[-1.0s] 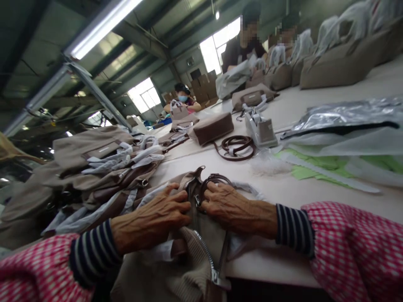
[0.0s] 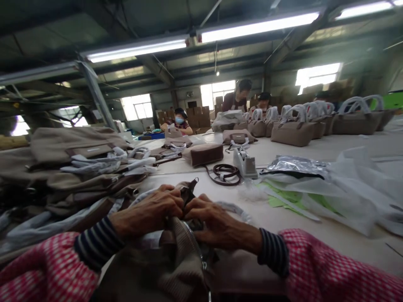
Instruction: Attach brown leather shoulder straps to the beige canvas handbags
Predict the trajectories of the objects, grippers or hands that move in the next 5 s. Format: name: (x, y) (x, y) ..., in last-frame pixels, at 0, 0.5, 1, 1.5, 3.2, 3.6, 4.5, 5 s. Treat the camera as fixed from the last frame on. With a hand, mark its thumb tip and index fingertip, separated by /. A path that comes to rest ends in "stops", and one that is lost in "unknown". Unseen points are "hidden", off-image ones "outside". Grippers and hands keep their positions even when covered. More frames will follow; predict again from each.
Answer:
beige canvas handbag: (173, 256) (168, 264) (176, 256) (176, 248) (162, 135) (166, 150) stops
brown leather shoulder strap: (226, 173) (226, 173) (226, 173) (226, 173) (226, 173) (219, 178) (201, 193) (206, 191)
white paper wrapping strip: (222, 177) (222, 177) (222, 177) (222, 177) (222, 177) (215, 183) (197, 200) (197, 200)
right hand: (189, 240)/(183, 229) (179, 228)/(182, 230) (186, 225)/(189, 226) (214, 201)/(213, 202) (185, 129)/(183, 130) unknown

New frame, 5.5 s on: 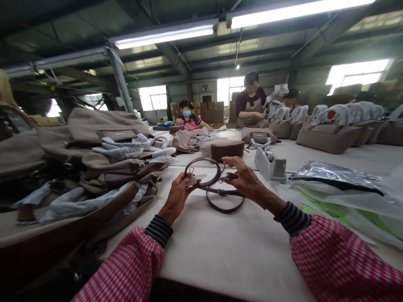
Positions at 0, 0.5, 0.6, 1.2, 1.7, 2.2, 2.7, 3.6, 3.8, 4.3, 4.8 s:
brown leather shoulder strap: (213, 183) (207, 189) (210, 192) (207, 181) (212, 194) (207, 193) (207, 194) (205, 196) (205, 198) (204, 197) (200, 197)
white paper wrapping strip: (197, 178) (192, 177) (192, 177) (189, 185) (202, 176) (196, 179) (197, 176) (195, 184) (196, 185) (198, 185) (190, 181)
left hand: (195, 175)/(195, 177) (189, 172)/(189, 175) (189, 172)/(189, 175) (191, 174)/(194, 176) (205, 185)/(205, 178) (200, 179)/(201, 180) (193, 174)/(199, 186) (197, 175)/(195, 186) (196, 176)/(192, 187) (197, 178)/(192, 189) (191, 174)/(188, 185)
right hand: (224, 178)/(220, 164) (221, 222)/(204, 192) (214, 199)/(206, 185) (194, 188)/(191, 184) (206, 175)/(205, 178) (199, 180)/(197, 180) (209, 180)/(206, 170) (193, 183)/(199, 183) (193, 183)/(200, 185) (194, 183)/(202, 185) (194, 188)/(192, 184)

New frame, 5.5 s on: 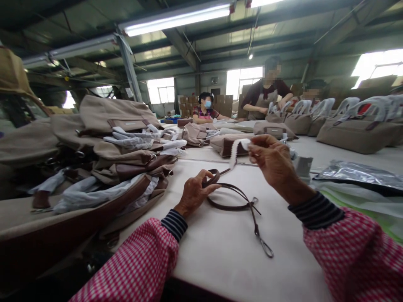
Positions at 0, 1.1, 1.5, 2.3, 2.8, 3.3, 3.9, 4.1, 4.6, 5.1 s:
brown leather shoulder strap: (227, 195) (207, 182) (208, 220) (312, 282) (332, 282) (335, 272) (306, 272) (293, 282) outside (370, 297)
left hand: (219, 185)/(212, 179) (179, 157)/(182, 166) (198, 171)/(204, 176) (282, 242)/(268, 231) (357, 289)/(338, 275) outside (315, 298)/(275, 242) (296, 277)/(292, 263) outside/(340, 297) outside
right hand: (246, 149)/(252, 145) (230, 192)/(235, 198) outside unknown

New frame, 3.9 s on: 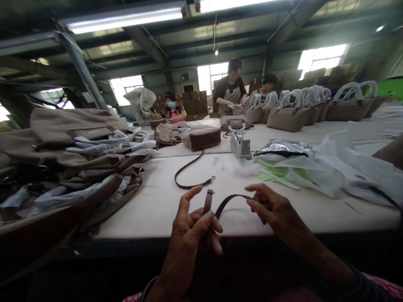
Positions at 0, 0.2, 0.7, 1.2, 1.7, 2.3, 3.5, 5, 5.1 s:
brown leather shoulder strap: (220, 204) (213, 211) (221, 222) (235, 201) (224, 206) (222, 210) (201, 186) (204, 202) (203, 202)
left hand: (211, 208)/(205, 193) (200, 200)/(204, 197) (228, 201)/(224, 205) (252, 226)/(253, 219) (229, 215)/(236, 216) (228, 214)/(235, 220) (191, 175)/(209, 175) (196, 187)/(207, 200) (196, 188)/(206, 199)
right hand: (246, 201)/(246, 194) (240, 216)/(234, 215) (230, 222)/(231, 239) (236, 206)/(230, 211) (229, 204)/(227, 208) (233, 245)/(237, 257) (225, 217)/(215, 221) (205, 209)/(205, 207) (206, 207)/(206, 202)

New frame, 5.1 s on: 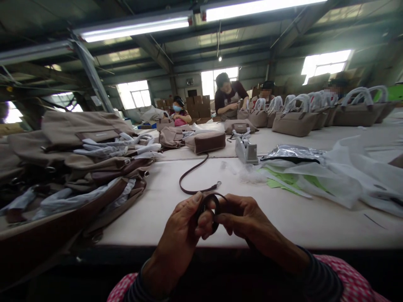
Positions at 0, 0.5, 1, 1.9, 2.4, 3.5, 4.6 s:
brown leather shoulder strap: (212, 210) (204, 210) (205, 217) (194, 202) (208, 220) (195, 182) (211, 203)
left hand: (205, 194)/(216, 207) (195, 189)/(208, 200) (201, 196)/(212, 212) (202, 196)/(202, 190) (216, 233)/(215, 234) (192, 170)/(200, 169) (224, 218)/(215, 215)
right hand: (216, 216)/(214, 209) (221, 205)/(216, 209) (225, 187)/(221, 188) (217, 245)/(207, 249) (227, 222)/(229, 222) (204, 223)/(196, 232) (229, 211)/(228, 211)

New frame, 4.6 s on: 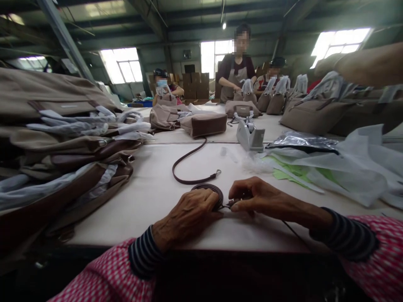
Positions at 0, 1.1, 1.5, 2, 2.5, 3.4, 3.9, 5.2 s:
brown leather shoulder strap: (210, 197) (210, 194) (210, 198) (205, 193) (199, 194) (197, 190) (195, 191) (188, 154)
left hand: (225, 214)/(214, 211) (215, 210)/(218, 203) (212, 214)/(214, 204) (208, 206)/(209, 204) (200, 208)/(201, 201) (201, 203)/(196, 203) (200, 204)/(198, 201) (184, 151)/(189, 157)
right hand: (232, 209)/(231, 207) (215, 208)/(217, 205) (224, 194)/(212, 189) (211, 200)/(208, 198) (203, 203)/(205, 203) (214, 171)/(213, 167) (202, 201)/(202, 199) (228, 146)/(218, 146)

